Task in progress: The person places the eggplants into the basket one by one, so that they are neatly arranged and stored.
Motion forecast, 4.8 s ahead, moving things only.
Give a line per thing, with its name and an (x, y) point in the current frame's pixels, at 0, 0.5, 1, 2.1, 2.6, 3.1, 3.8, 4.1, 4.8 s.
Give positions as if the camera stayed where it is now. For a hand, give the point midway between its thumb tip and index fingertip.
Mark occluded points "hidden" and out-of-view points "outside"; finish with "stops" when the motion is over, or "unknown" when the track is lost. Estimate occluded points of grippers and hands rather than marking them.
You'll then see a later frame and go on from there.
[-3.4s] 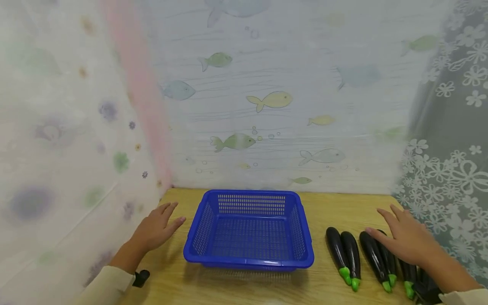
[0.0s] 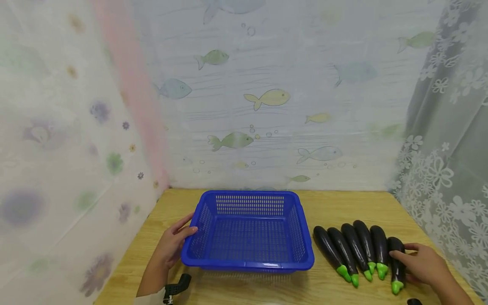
dark purple eggplant with green stem: hidden (396, 254) (378, 241) (326, 216) (303, 212) (281, 212) (257, 219) (248, 222) (230, 231)

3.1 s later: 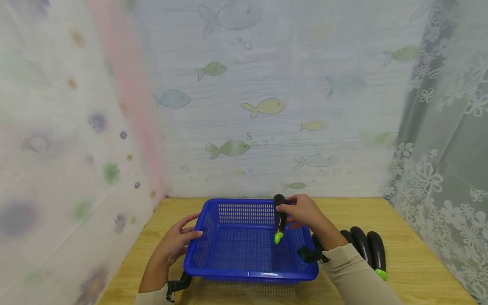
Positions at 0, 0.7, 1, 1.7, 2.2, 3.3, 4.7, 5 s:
dark purple eggplant with green stem: (280, 218) (255, 226) (246, 229) (229, 238) (224, 242) (218, 244) stops
right hand: (278, 205) (255, 214) (245, 219) (230, 228) (226, 232) (225, 231) (234, 221) (241, 218)

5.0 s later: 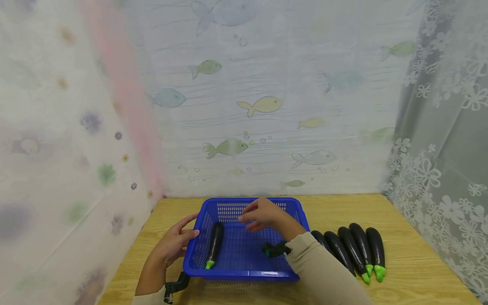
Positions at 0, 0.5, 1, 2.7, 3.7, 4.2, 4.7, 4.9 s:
dark purple eggplant with green stem: (377, 252) (377, 252) (377, 252) (377, 252) (377, 252) (379, 250) (375, 245) (373, 242)
right hand: (239, 216) (258, 214) (287, 211) (380, 235) (376, 241) (382, 238) unknown

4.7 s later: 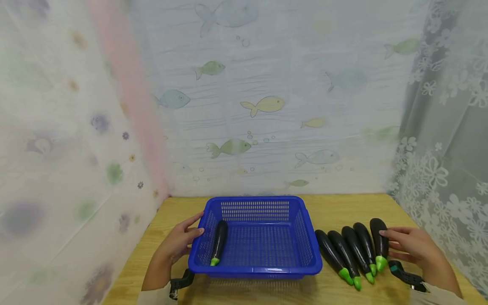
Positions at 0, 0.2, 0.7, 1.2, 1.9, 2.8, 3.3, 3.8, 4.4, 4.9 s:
dark purple eggplant with green stem: (378, 243) (376, 241) (363, 231) (351, 223) (333, 215) (303, 215) (288, 215) (274, 217) (261, 224) (254, 230)

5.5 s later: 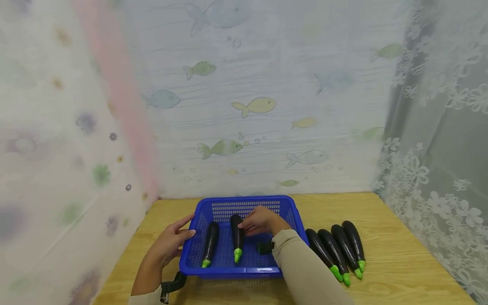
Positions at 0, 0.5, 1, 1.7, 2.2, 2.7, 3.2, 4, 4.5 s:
dark purple eggplant with green stem: (237, 236) (228, 239) (225, 241) stops
right hand: (237, 225) (229, 228) (226, 230) (227, 232) (228, 230) (230, 222) (228, 210) (266, 204) (305, 207)

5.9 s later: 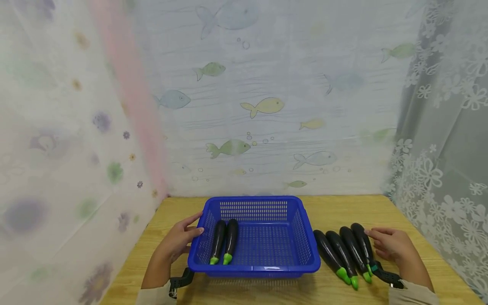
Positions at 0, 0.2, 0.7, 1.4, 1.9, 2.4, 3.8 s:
dark purple eggplant with green stem: (364, 246) (364, 246) (364, 246) (364, 246) (365, 242) (358, 236) (345, 223)
right hand: (367, 229) (366, 231) (362, 231) (361, 233) (363, 229) (358, 221) (348, 208)

